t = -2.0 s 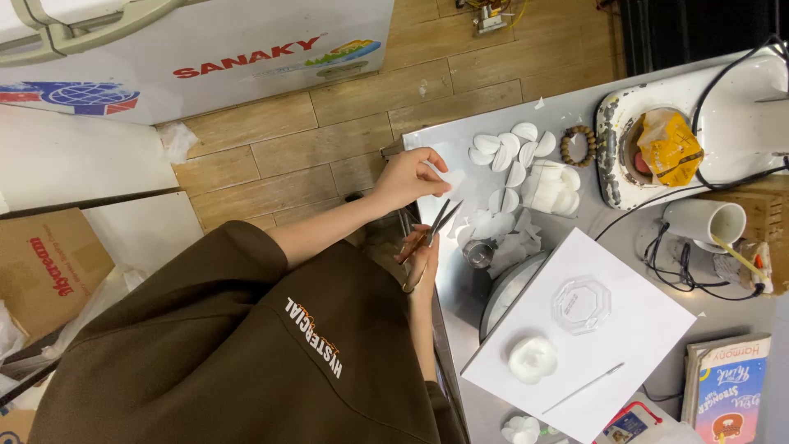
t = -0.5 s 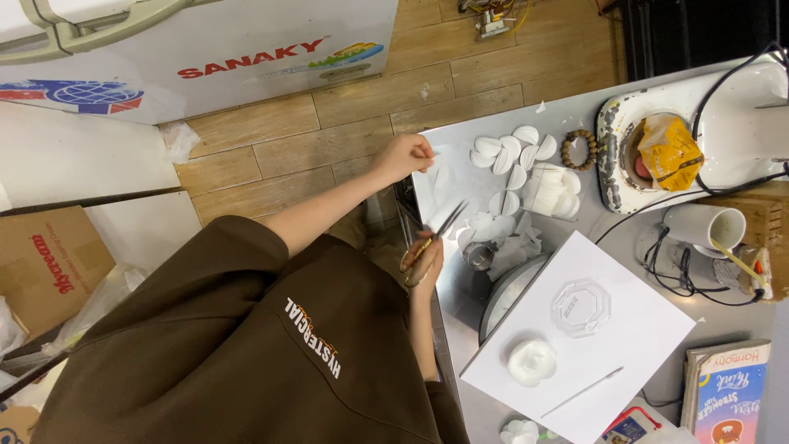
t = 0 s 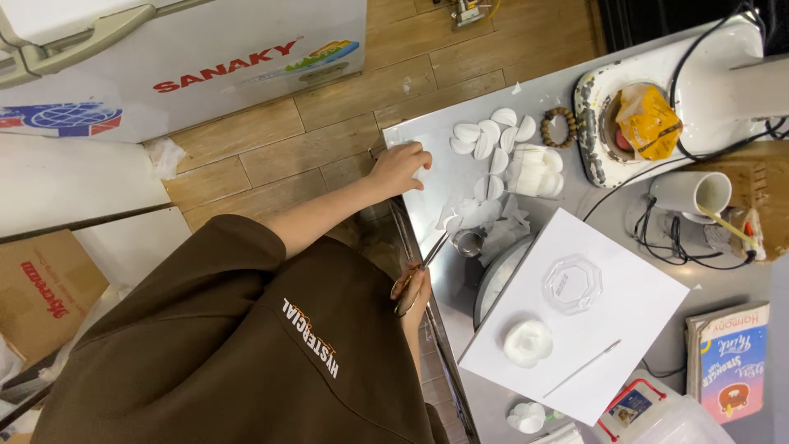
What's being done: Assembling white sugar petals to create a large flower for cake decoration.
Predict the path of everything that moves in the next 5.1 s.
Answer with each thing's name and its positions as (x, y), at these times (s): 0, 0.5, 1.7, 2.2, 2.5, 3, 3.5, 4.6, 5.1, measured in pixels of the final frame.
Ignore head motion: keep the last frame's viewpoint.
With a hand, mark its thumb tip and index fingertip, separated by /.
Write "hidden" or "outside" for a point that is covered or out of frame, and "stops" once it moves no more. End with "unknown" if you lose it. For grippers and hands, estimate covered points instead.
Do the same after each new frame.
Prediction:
metal scissors: (420, 268) (421, 267) (430, 270) (423, 229) (421, 223) (414, 218) (414, 203) (454, 280) (444, 275)
thin white sugar petal: hidden hidden (502, 205) (450, 186) (440, 186) (436, 181) (416, 181) hidden hidden
left hand: (420, 188)/(423, 169) (424, 181)/(433, 168) (497, 206)/(496, 204) (443, 191)/(436, 180) (435, 189)/(429, 178) (428, 181)/(425, 170) (423, 170)/(422, 163) (449, 218)/(465, 199) (455, 207)/(467, 198)
right hand: (422, 268)/(409, 264) (421, 268)/(407, 266) (428, 273)/(414, 269) (429, 233)/(414, 218) (427, 226)/(411, 213) (415, 216)/(404, 216) (418, 198)/(401, 202) (454, 279)/(440, 271) (441, 273)/(429, 269)

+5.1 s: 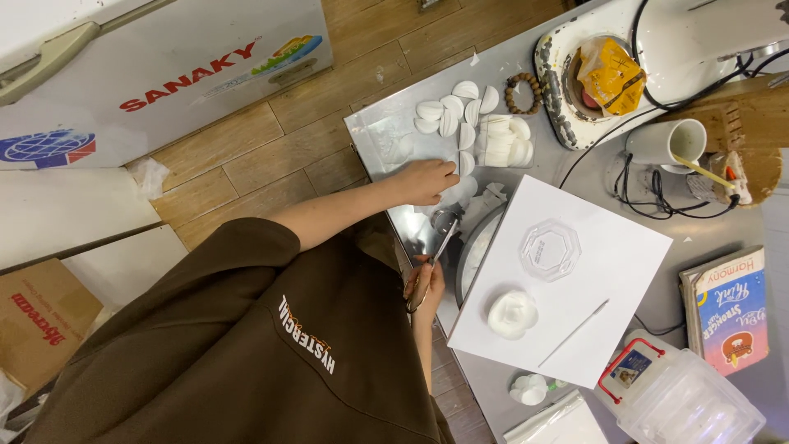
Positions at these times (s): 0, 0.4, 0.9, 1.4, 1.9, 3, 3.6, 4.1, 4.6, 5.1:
metal scissors: (432, 263) (418, 259) (414, 247) (420, 251) stops
thin white sugar petal: hidden hidden (450, 183) (450, 167) (442, 166) hidden hidden hidden hidden hidden
left hand: (437, 194)/(448, 183) (428, 147)/(438, 143) (438, 200)/(454, 172) (447, 174)/(452, 159) (437, 156)/(452, 157) (435, 152)/(444, 151) (425, 163)/(431, 160) (462, 191)/(475, 187) (449, 208)/(459, 185) (452, 194)/(460, 179)
right hand: (427, 262)/(416, 259) (413, 260)/(404, 261) (406, 245)/(407, 257) (415, 246)/(407, 262) (422, 248)/(412, 266) (421, 248)/(413, 266) (420, 249)/(412, 265) (421, 248)/(412, 266) (422, 248)/(412, 267) (415, 253)/(410, 272)

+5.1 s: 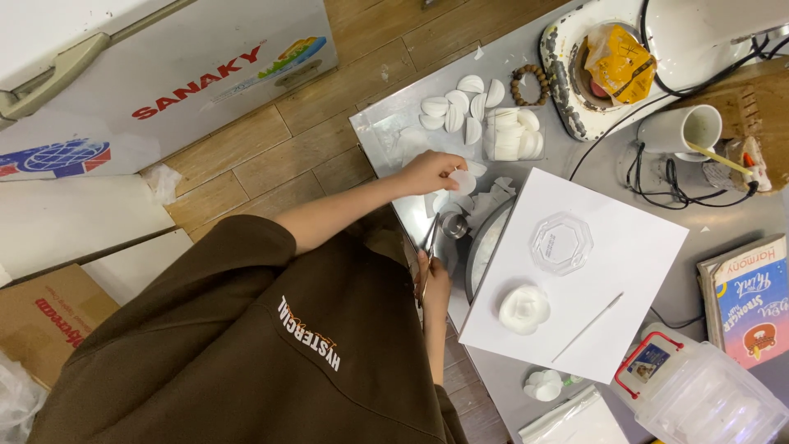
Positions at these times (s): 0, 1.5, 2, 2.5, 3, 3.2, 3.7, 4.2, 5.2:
metal scissors: (429, 253) (442, 236) (453, 246) (442, 260) (435, 260) stops
thin white sugar petal: (462, 183) (470, 201) hidden hidden hidden hidden hidden hidden hidden
thin white sugar petal: hidden hidden hidden hidden (448, 193) (443, 175) (428, 143) hidden hidden
left hand: (457, 189)/(464, 174) (470, 197)/(462, 175) (450, 160)/(441, 158) (443, 189)/(454, 180) (447, 202)/(448, 188) (447, 186)/(446, 175) (433, 145)/(437, 143) (441, 169)/(449, 153) (451, 181)/(449, 175)
right hand: (421, 249)/(417, 269) (445, 235)/(431, 225) (457, 237)/(441, 234) (440, 256)/(426, 253) (432, 256)/(419, 255) (435, 253)/(423, 251) (431, 252)/(421, 251) (433, 253)/(423, 253) (432, 256)/(421, 258)

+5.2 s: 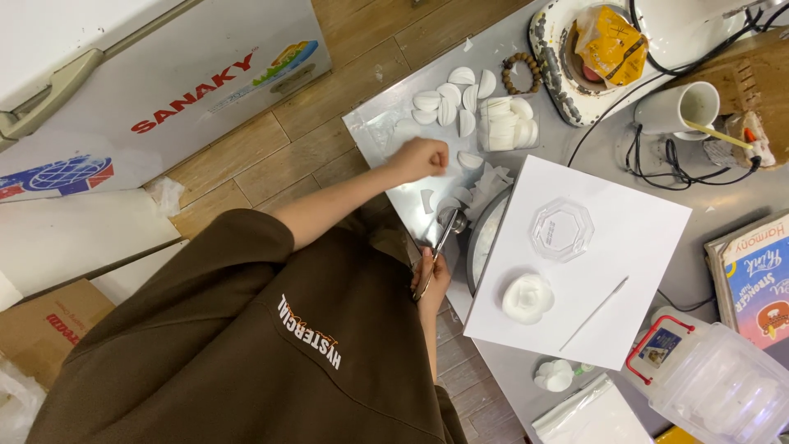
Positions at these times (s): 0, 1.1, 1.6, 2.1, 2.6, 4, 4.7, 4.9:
metal scissors: (434, 255) (426, 252) (424, 256) (424, 255) (423, 241) (433, 232) (443, 257) (441, 255)
thin white sugar petal: hidden hidden hidden hidden (442, 176) (454, 178) (418, 137) hidden
left hand: (443, 172)/(441, 166) (458, 195)/(463, 183) (458, 146)/(453, 144) (448, 205)/(455, 185) (437, 186)/(436, 159) (446, 195)/(451, 167) (411, 148)/(414, 129) (409, 144)/(411, 145)
right hand: (429, 248)/(419, 252) (421, 247)/(414, 260) (418, 250)/(413, 264) (418, 250)/(413, 263) (429, 244)/(417, 222) (439, 226)/(427, 219) (438, 250)/(428, 254) (437, 250)/(429, 252)

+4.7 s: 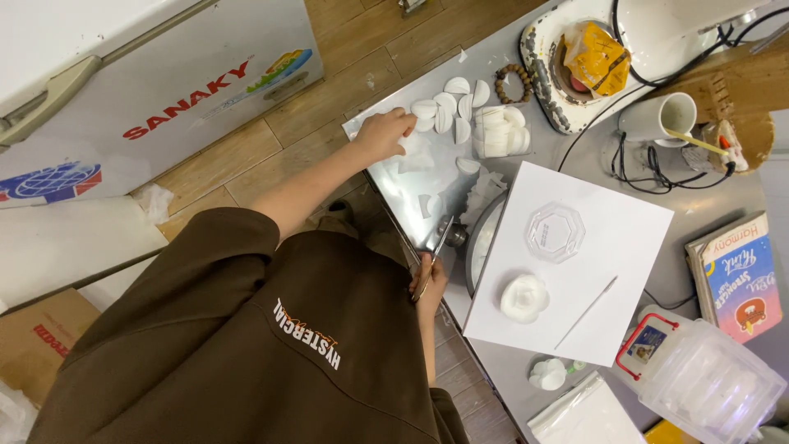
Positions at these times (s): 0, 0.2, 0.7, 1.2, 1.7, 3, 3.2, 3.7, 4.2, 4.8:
metal scissors: (433, 258) (432, 256) (432, 256) (419, 241) (426, 202) (427, 240) stops
large white sugar flower: (524, 297) (524, 297) (524, 297) (524, 297) (524, 297) (550, 342) (558, 363) (498, 438) (470, 416) outside
thin metal modelling stick: (586, 312) (586, 312) (586, 312) (586, 312) (586, 312) (579, 338) (579, 346) (633, 347) (617, 291) outside
left hand: (400, 153)/(404, 134) (399, 149)/(401, 150) (437, 216)/(445, 205) (402, 162)/(409, 149) (388, 160)/(392, 127) (508, 321)/(554, 281) (517, 338)/(550, 282) (448, 299)/(504, 274) (432, 264)/(505, 301) (453, 292)/(509, 317)
right hand: (427, 253)/(417, 257) (426, 253)/(418, 255) (428, 253)/(417, 256) (410, 241)/(421, 241) (423, 217)/(447, 201) (554, 317)/(557, 312) (545, 317)/(559, 305) (603, 291)/(591, 276) (586, 257)/(569, 260) (589, 429)/(592, 386)

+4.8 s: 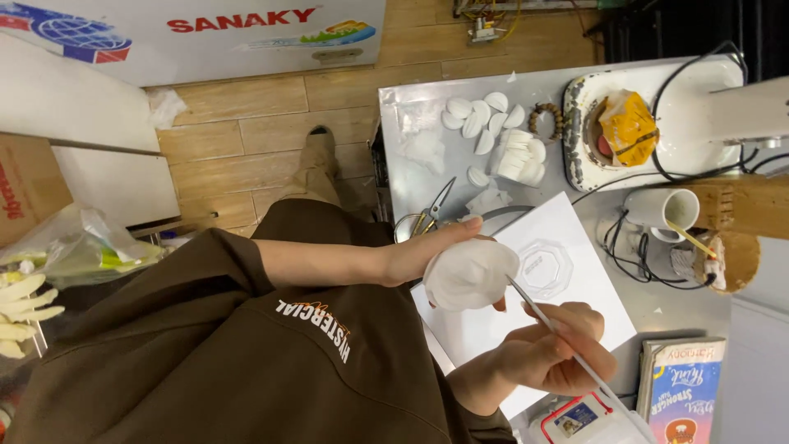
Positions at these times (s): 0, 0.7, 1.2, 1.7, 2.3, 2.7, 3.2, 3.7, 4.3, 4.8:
large white sugar flower: (471, 274) (472, 279) (461, 245) (395, 192) (364, 161) (352, 145) (409, 145) (457, 178) (468, 192) (469, 199)
thin metal modelling stick: (577, 356) (585, 347) (546, 321) (453, 249) (383, 157) (372, 131) (438, 102) (481, 133) (493, 145) (497, 148)
thin white sugar petal: hidden hidden hidden hidden hidden (440, 155) (489, 146) (474, 166) (464, 162) (462, 167)
left hand: (476, 216)/(509, 266) (480, 229)/(510, 278) (459, 196)/(497, 230) (370, 156)/(419, 172) (359, 120)/(391, 150) (347, 102)/(379, 136) (405, 97)/(434, 131) (452, 120)/(491, 157) (463, 133)/(499, 170) (466, 141)/(501, 180)
right hand: (567, 350)/(573, 329) (538, 299)/(539, 288) (540, 305)/(538, 293) (453, 215)/(448, 201) (433, 139)/(445, 123) (437, 160)/(454, 159) (498, 155)/(500, 145) (485, 176)/(489, 164) (481, 177)/(474, 163) (474, 181)/(467, 161)

